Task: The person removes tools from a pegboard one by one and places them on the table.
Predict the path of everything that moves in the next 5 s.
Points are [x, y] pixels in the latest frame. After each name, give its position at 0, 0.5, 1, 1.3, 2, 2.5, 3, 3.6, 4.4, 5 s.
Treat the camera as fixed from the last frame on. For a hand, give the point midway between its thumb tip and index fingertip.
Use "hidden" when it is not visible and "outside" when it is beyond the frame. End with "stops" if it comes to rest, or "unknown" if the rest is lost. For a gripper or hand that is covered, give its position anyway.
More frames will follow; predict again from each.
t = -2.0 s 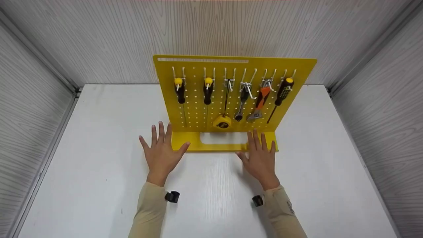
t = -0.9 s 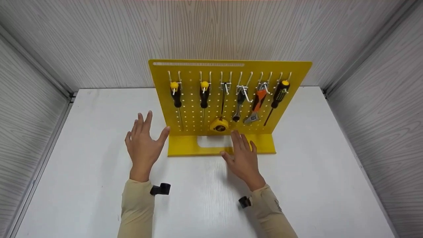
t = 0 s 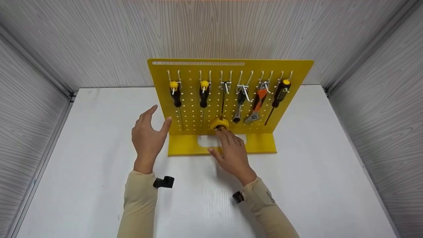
left hand: [162, 109] [167, 105] [170, 101] [171, 97] [175, 94] [175, 96] [175, 96] [175, 98] stops
right hand: [210, 136] [200, 136] [193, 134] [188, 130] [185, 122] [183, 121] [181, 122] [180, 134] [181, 145] [180, 147]

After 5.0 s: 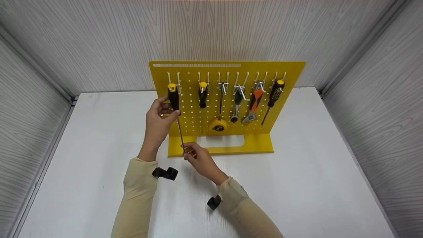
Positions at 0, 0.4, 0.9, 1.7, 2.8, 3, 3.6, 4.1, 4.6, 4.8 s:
black and yellow screwdriver: [176, 111] [177, 113] [177, 117] [178, 122] [178, 134] [180, 136] [188, 144] [191, 156] [191, 159] [192, 161]
left hand: [173, 101] [172, 101] [172, 103] [172, 109] [162, 125] [161, 129] [167, 142] [172, 155] [172, 159] [173, 160]
right hand: [180, 147] [181, 148] [182, 150] [187, 153] [208, 146] [211, 147] [224, 144] [227, 150] [226, 153] [226, 155]

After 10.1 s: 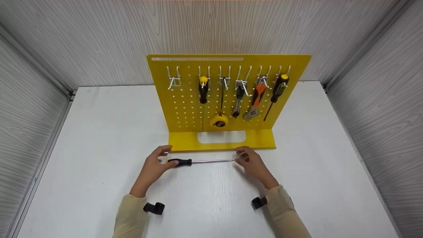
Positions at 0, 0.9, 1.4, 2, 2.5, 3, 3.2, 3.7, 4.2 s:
left hand: [172, 151] [178, 130] [182, 118] [189, 109] [192, 99] [196, 96] [197, 94] [202, 91] [203, 93]
right hand: [232, 152] [231, 141] [227, 135] [213, 129] [207, 124] [203, 121] [203, 121] [200, 121] [199, 122]

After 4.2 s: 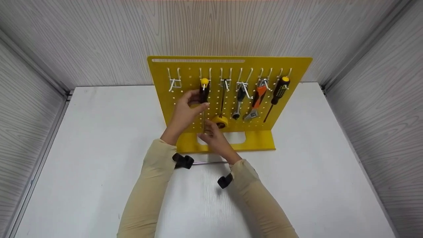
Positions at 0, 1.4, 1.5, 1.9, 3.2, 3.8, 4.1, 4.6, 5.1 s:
black and yellow screwdriver: [204, 104] [204, 105] [204, 105] [204, 108] [205, 111] [205, 113] [204, 114] [206, 118] [206, 119]
left hand: [203, 95] [203, 98] [202, 98] [203, 100] [202, 103] [202, 105] stops
right hand: [199, 123] [201, 138] [200, 139] [200, 141] [203, 146] [202, 148] [202, 149] [204, 148] [208, 147]

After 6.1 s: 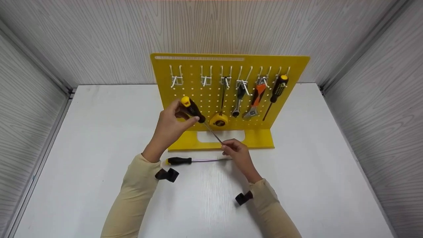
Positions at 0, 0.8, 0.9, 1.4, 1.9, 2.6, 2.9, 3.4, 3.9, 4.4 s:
black and yellow screwdriver: [203, 121] [199, 125] [198, 127] [197, 133] [195, 140] [195, 151] [193, 157] [193, 162] [192, 169] [192, 170]
left hand: [192, 110] [183, 117] [183, 119] [180, 127] [177, 137] [176, 150] [175, 155] [174, 161] [173, 167] [174, 168]
right hand: [219, 142] [228, 139] [229, 139] [232, 141] [234, 142] [236, 149] [234, 152] [232, 158] [231, 163] [231, 164]

